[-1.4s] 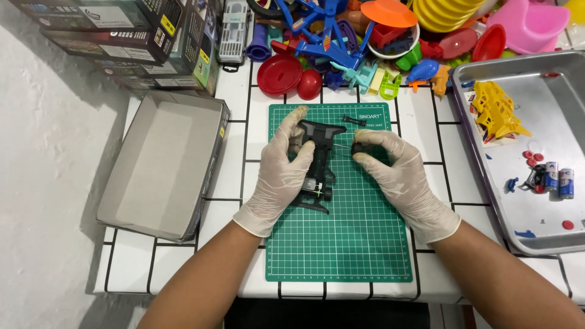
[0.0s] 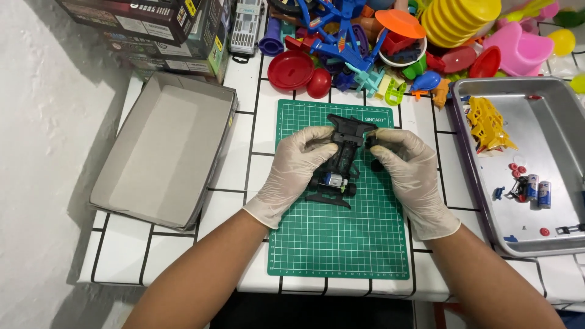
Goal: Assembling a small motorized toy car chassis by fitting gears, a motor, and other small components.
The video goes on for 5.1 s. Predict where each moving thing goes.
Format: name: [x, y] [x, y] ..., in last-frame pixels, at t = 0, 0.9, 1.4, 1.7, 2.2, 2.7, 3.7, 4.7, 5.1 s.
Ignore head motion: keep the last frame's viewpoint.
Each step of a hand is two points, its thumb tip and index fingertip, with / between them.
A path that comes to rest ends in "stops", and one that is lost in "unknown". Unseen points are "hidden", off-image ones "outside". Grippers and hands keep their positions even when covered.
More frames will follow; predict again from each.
black toy car chassis: [340, 162] [339, 161] [341, 160] [348, 157] [341, 152] [339, 132] [317, 120] [321, 124] [322, 125]
black wheel with metal axle: [370, 141] [371, 141] [370, 140] [368, 127] hidden hidden hidden hidden hidden
small black wheel: [377, 165] [377, 165] [377, 165] [377, 165] [377, 165] [377, 165] [346, 152] stops
left hand: [341, 148]/[334, 130] [342, 148]/[335, 129] [343, 148]/[336, 130] [345, 151]/[337, 129] [296, 109]/[350, 124] [318, 128]/[341, 110] [321, 133]/[320, 108] [330, 136]/[327, 107] [334, 136]/[331, 106]
right hand: [368, 147]/[376, 133] [372, 147]/[379, 135] [365, 147]/[371, 137] [354, 153]/[372, 124] [355, 128]/[335, 119] [404, 122]/[383, 117] [344, 164]/[340, 142] [340, 161]/[337, 141] [342, 156]/[338, 139]

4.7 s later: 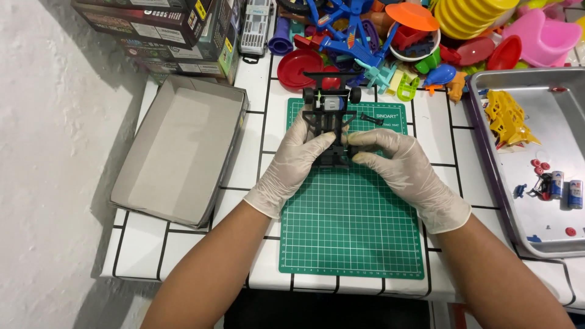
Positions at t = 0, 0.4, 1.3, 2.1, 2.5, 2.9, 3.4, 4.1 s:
left hand: [340, 134]/[336, 105] [343, 134]/[340, 104] [344, 136]/[343, 107] [346, 137]/[346, 109] [341, 137]/[340, 111] [345, 138]/[343, 115] [343, 138]/[342, 115] [336, 123]/[339, 106]
right hand: [350, 159]/[347, 139] [352, 154]/[348, 137] [351, 155]/[350, 139] [351, 155]/[349, 140] [357, 148]/[351, 144] [359, 152]/[356, 158] [359, 152]/[357, 160] [352, 156]/[351, 134]

